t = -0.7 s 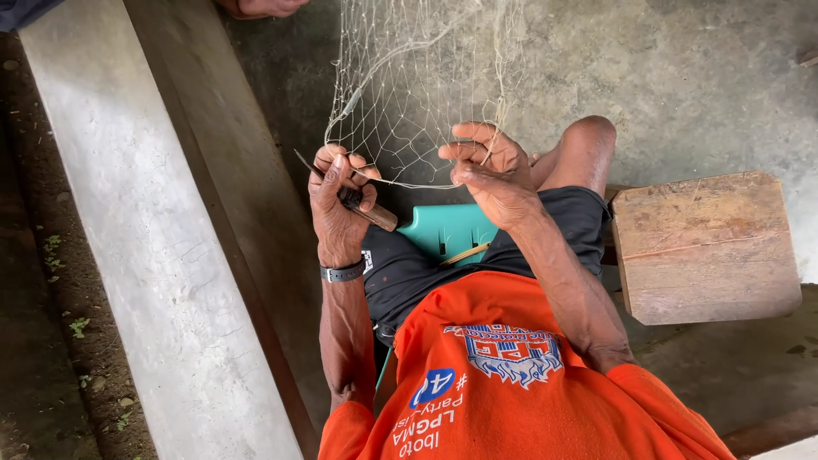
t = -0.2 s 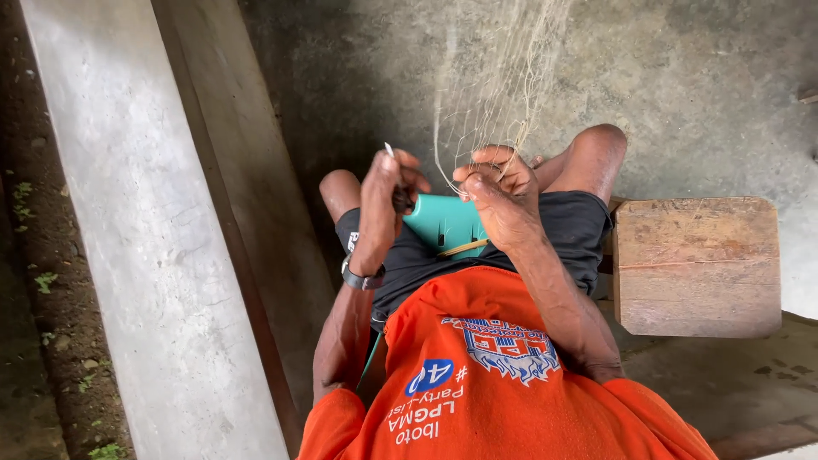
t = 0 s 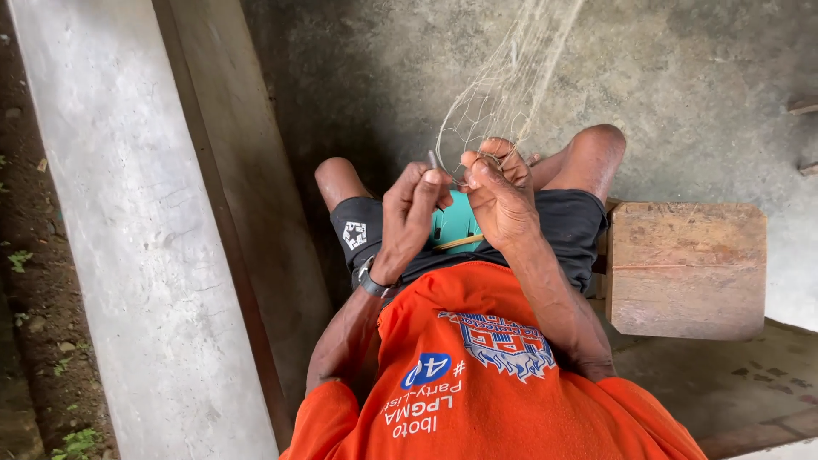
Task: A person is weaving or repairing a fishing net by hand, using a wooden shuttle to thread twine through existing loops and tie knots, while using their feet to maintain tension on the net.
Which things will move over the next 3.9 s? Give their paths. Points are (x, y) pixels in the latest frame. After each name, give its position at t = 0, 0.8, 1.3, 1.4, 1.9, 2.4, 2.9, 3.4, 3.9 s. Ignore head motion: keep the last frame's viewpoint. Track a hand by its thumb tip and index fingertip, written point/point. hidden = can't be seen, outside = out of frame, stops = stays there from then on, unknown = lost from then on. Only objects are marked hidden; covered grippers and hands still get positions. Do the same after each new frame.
white fishing net: (506, 83) (501, 75) (532, 70) (527, 67) (492, 47) (496, 75) (554, 96) (521, 105) (534, 103)
small knife with wooden handle: (435, 172) (458, 173) (439, 205) (447, 181) (393, 148) (401, 168) (459, 181) (475, 185) (457, 186)
left hand: (435, 172)/(451, 181) (445, 174)/(465, 196) (444, 174)/(465, 158) (449, 142)/(476, 122) (388, 101)/(391, 95) (414, 125)/(415, 117) (478, 186)/(471, 172) (465, 178)/(479, 206) (468, 192)/(477, 182)
right hand: (477, 168)/(483, 147) (474, 171)/(482, 155) (510, 156)/(508, 146) (512, 162)/(498, 157) (523, 160)/(518, 144) (501, 181)/(519, 169) (491, 185)/(510, 185) (485, 193)/(505, 192) (501, 200)/(525, 192)

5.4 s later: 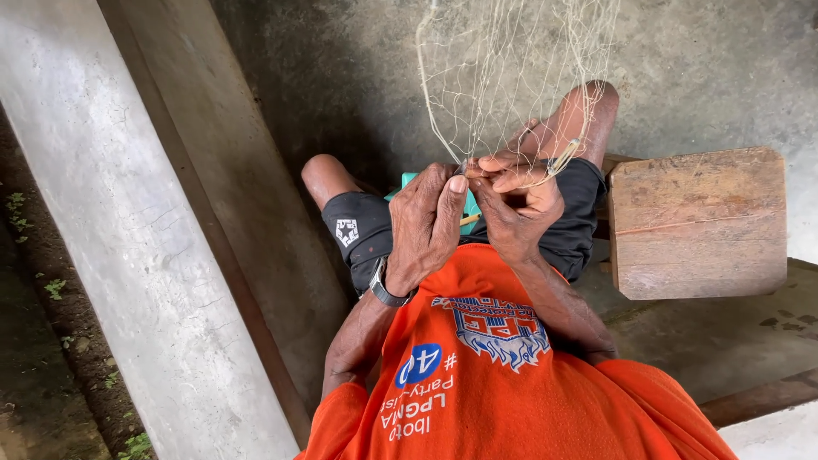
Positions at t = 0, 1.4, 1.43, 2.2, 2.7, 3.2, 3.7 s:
white fishing net: (514, 79) (516, 75) (517, 72) (481, 40) (455, 35) (481, 41) (474, 44)
small knife with wooden handle: (461, 170) (434, 145) (429, 136) (390, 152) (417, 168) stops
left hand: (455, 179)/(459, 199) (436, 104)/(460, 77) (427, 98)/(449, 72) (382, 112)/(383, 115) (425, 135)/(418, 131) stops
right hand: (473, 179)/(496, 186) (479, 193)/(503, 185) (484, 186)/(506, 180) (565, 107)/(569, 96) (502, 89)/(462, 69) (500, 127)/(503, 121) (476, 132)/(503, 131)

